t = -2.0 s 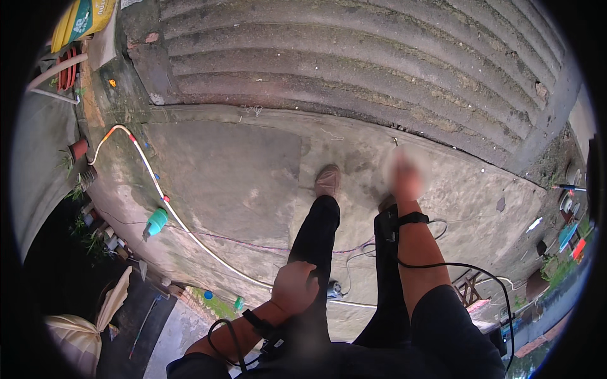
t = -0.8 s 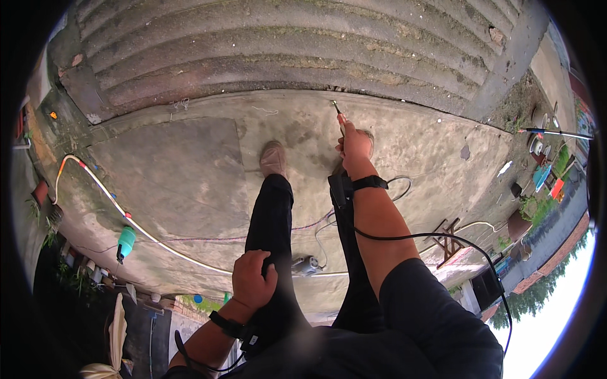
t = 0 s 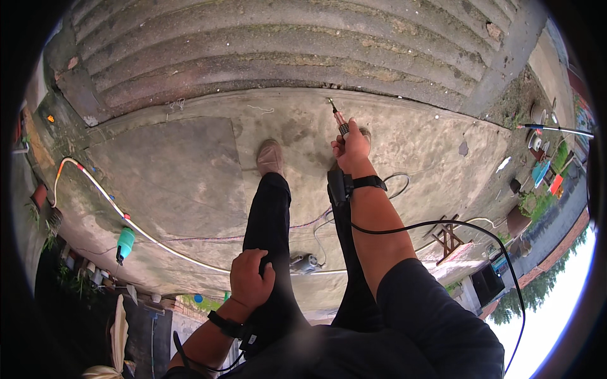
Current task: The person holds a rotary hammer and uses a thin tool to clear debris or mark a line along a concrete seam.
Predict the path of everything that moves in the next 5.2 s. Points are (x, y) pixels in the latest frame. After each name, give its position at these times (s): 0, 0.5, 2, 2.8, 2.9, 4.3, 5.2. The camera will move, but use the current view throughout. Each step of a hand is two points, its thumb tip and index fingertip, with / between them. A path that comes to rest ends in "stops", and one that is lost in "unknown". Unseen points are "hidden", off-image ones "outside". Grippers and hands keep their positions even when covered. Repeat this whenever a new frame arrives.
red and white handled screwdriver: (340, 118) (338, 119) (333, 120) (388, 159) (390, 157) (442, 140) (436, 140)
left hand: (268, 266)/(264, 253) (269, 265)/(265, 252) (269, 264)/(266, 252) (302, 187)/(291, 187) (306, 170)/(293, 172) (317, 104)/(323, 112) (304, 114)/(301, 107)
right hand: (349, 120)/(342, 128) (349, 121)/(337, 126) (334, 126)/(331, 132) (393, 173)/(389, 174) (396, 174)/(391, 176) (453, 158)/(440, 153) (447, 159)/(435, 153)

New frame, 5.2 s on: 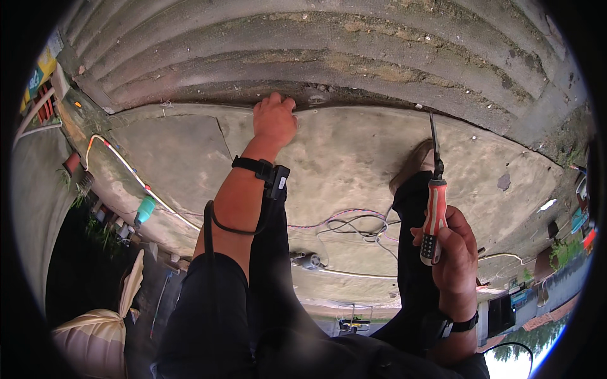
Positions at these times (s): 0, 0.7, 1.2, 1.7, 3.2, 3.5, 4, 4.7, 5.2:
red and white handled screwdriver: (437, 191) (411, 193) (397, 189) (391, 182) (392, 183) (398, 184) (402, 183) (393, 184) (387, 182)
large grey-beige ground mat: (313, 167) (307, 170) (307, 172) (306, 173) (326, 166) (324, 170) (305, 182) (304, 189) (301, 183)
left hand: (292, 117)/(290, 108) (268, 128)/(263, 123) (271, 129)/(265, 123) (261, 132)/(257, 126) (322, 115)/(319, 105) (321, 124)/(317, 117) (295, 138)/(290, 130) (282, 154)/(277, 143) (241, 127)/(234, 118)
right hand: (443, 228)/(431, 211) (417, 224)/(408, 215) (404, 215)/(395, 213) (398, 209)/(389, 201) (399, 212)/(390, 204) (405, 215)/(396, 207) (410, 213)/(400, 207) (401, 210)/(392, 205) (393, 208)/(386, 199)

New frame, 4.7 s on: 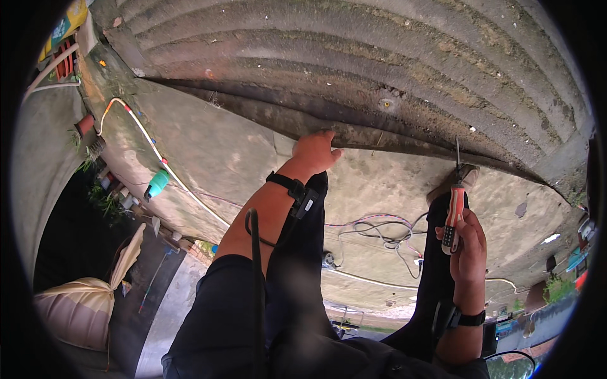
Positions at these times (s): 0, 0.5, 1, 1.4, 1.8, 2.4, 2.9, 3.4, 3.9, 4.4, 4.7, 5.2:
red and white handled screwdriver: (457, 196) (451, 193) (446, 188) (438, 184) (425, 181) (319, 115) (258, 157) (264, 147) (266, 139) (262, 130) (261, 122) (262, 117)
large grey-beige ground mat: (341, 188) (340, 180) (337, 183) (333, 175) (328, 172) (324, 181) (324, 181) (326, 166) (326, 165) (327, 164) (329, 166) (330, 175)
left hand: (336, 149)/(330, 137) (294, 114)/(287, 102) (290, 124)/(278, 135) (297, 108)/(290, 106) (290, 112)/(284, 96) (283, 126)/(279, 108) (263, 160)/(269, 162) (265, 154)/(270, 156) (267, 146)/(264, 134) (262, 136)/(262, 126) (260, 129)/(263, 126) (261, 124)/(264, 125)
right hand: (462, 221)/(452, 215) (456, 218)/(446, 209) (451, 212)/(441, 204) (443, 209)/(434, 203) (428, 201)/(423, 196) (328, 135)/(333, 128) (273, 157)/(276, 139) (285, 99)/(291, 82) (287, 89)/(293, 75) (285, 93)/(291, 80) (285, 99)/(292, 85) (287, 105)/(291, 96)

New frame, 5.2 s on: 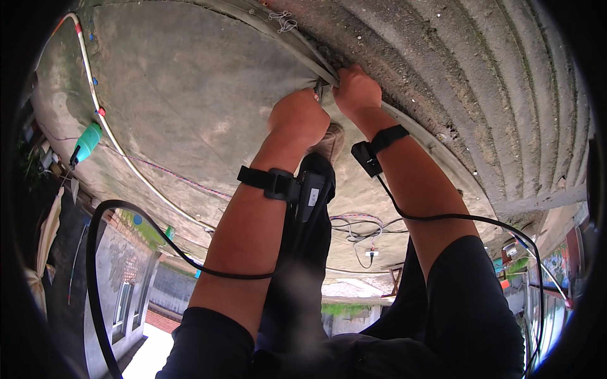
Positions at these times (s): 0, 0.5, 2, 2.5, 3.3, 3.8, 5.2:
red and white handled screwdriver: (316, 95) (286, 124) (314, 96) (310, 101) (314, 96) (312, 95) (272, 105)
large grey-beige ground mat: (345, 175) (341, 195) (339, 215) (337, 217) (341, 208) (339, 211) (353, 203)
left hand: (316, 104)/(312, 104) (288, 136)/(284, 117) (315, 104)/(306, 98) (314, 105)/(307, 96) (315, 104)/(308, 95) (314, 102)/(306, 95) (278, 123)/(265, 105)
right hand: (336, 87)/(344, 79) (327, 103)/(327, 94) (303, 122)/(315, 93) (304, 124)/(313, 96) (321, 121)/(327, 91) (316, 126)/(325, 93) (340, 108)/(350, 75)

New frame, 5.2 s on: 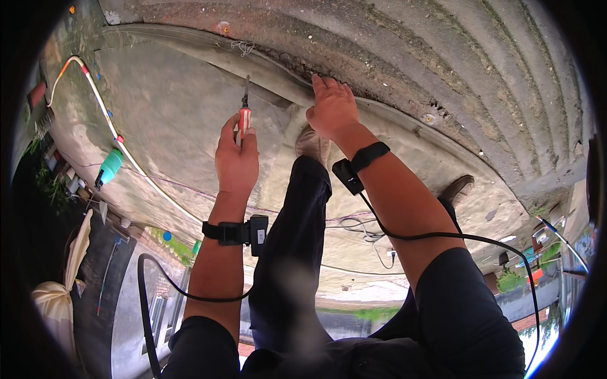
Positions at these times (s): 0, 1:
large grey-beige ground mat: (341, 199) (359, 239)
left hand: (249, 132)/(239, 117) (197, 243)/(193, 220)
right hand: (313, 108)/(317, 75) (394, 320)/(406, 309)

